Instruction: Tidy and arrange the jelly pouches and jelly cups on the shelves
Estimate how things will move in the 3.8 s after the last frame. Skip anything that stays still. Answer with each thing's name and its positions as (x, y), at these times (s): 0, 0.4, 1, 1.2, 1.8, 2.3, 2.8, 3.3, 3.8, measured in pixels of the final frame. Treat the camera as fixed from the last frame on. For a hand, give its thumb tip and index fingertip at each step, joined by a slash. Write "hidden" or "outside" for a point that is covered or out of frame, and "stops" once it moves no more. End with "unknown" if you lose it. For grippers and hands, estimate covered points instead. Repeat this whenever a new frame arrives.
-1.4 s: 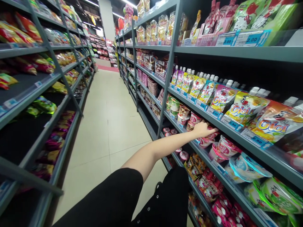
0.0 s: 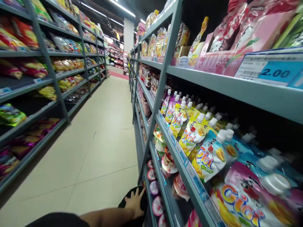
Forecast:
pink jelly cup: (181, 187) (181, 187) (181, 187) (181, 187) (196, 187) (208, 204) (208, 201) (214, 210) (210, 193)
brown jelly cup: (176, 187) (176, 187) (176, 187) (176, 187) (176, 187) (176, 187) (183, 191) (189, 200) (191, 196)
left hand: (139, 217)/(144, 189) (139, 181)/(141, 165) (129, 174)/(129, 161) (128, 175)/(129, 161) (134, 178)/(137, 167) (135, 180)/(139, 170) (134, 178)/(136, 169) (134, 178)/(137, 169) (136, 180)/(140, 169)

